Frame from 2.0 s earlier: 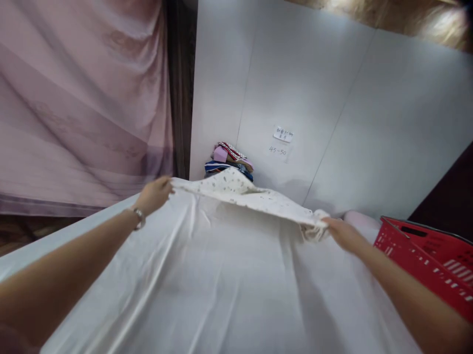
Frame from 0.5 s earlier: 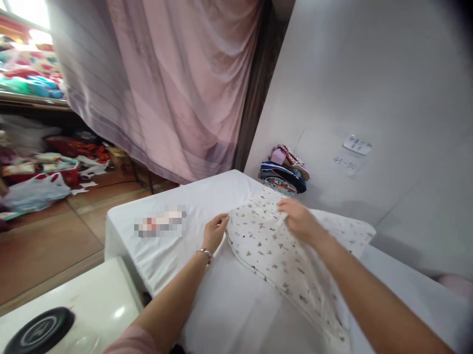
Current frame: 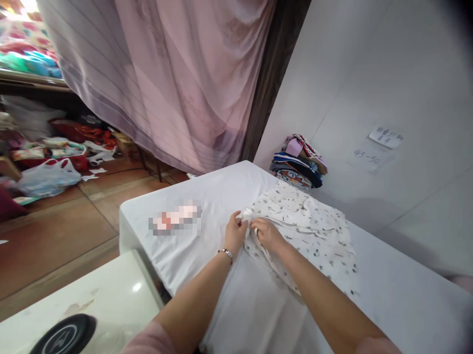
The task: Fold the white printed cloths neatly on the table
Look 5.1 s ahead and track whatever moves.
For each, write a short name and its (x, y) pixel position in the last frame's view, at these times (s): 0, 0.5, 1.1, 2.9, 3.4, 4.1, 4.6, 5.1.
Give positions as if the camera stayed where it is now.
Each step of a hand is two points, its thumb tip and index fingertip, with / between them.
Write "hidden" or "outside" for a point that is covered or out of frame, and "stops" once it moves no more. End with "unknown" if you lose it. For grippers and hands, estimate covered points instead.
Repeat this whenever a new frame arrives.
white printed cloth: (307, 236) (303, 235) (304, 237) (295, 231) (284, 231) (294, 233) (299, 235) (302, 236)
left hand: (246, 221)/(242, 212) (247, 221)/(247, 222) (247, 219)/(247, 223) (242, 217)/(241, 221) (235, 218)/(236, 223) (233, 216)/(236, 214) (235, 216)/(237, 216) (236, 213)/(238, 215)
right hand: (261, 231)/(249, 232) (253, 220)/(254, 209) (251, 225)/(245, 221) unknown

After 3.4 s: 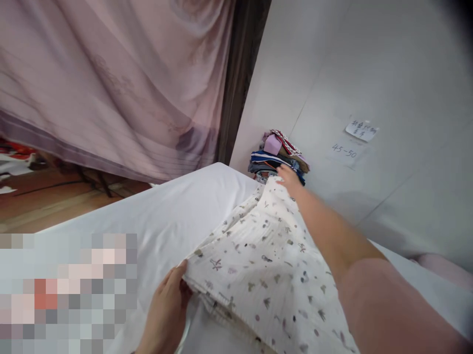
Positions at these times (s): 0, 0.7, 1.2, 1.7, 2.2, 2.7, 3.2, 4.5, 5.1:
white printed cloth: (270, 265) (284, 268) (291, 274) (295, 274) (293, 270) (291, 272) (286, 263) (288, 266) (288, 272)
left hand: (190, 264)/(194, 269) (188, 259)/(192, 256) (192, 258)/(194, 259) (193, 254)/(196, 256) (193, 255)/(195, 258) (194, 254)/(196, 255) (194, 251)/(197, 253) (195, 252)/(196, 255) (199, 256)/(201, 259)
right hand: (279, 169)/(278, 166) outside outside (257, 329)/(254, 299) outside/(287, 316) outside outside/(322, 348) outside/(335, 345) outside

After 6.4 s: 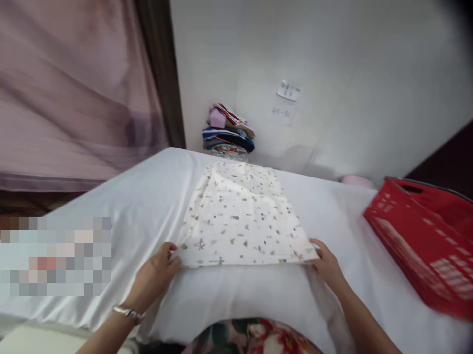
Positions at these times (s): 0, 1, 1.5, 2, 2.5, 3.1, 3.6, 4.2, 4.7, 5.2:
left hand: (179, 259)/(176, 252) (307, 254)/(310, 252) (306, 252)/(312, 258) (313, 254)/(312, 254) (313, 262)/(315, 265) (316, 262)/(314, 266) (315, 266)/(312, 269) (312, 268)/(307, 269) (314, 278)/(308, 277) (315, 269)/(315, 272)
right hand: (313, 259)/(308, 243) (312, 258)/(310, 242) (315, 258)/(310, 250) (318, 257)/(308, 247) (316, 250)/(308, 244) (306, 241)/(303, 232) (289, 205)/(289, 211) (280, 188)/(280, 189) (280, 189)/(282, 192) (306, 220)/(301, 218)

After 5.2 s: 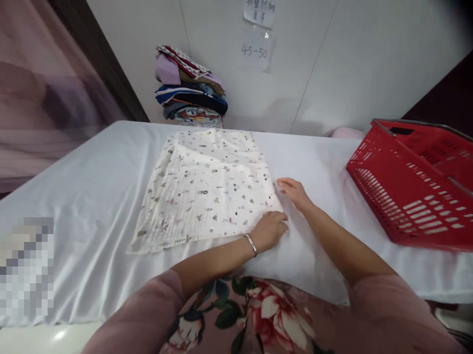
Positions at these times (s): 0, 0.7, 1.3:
right hand: (279, 184)/(275, 182) (286, 232)/(285, 226) (284, 233)/(282, 226)

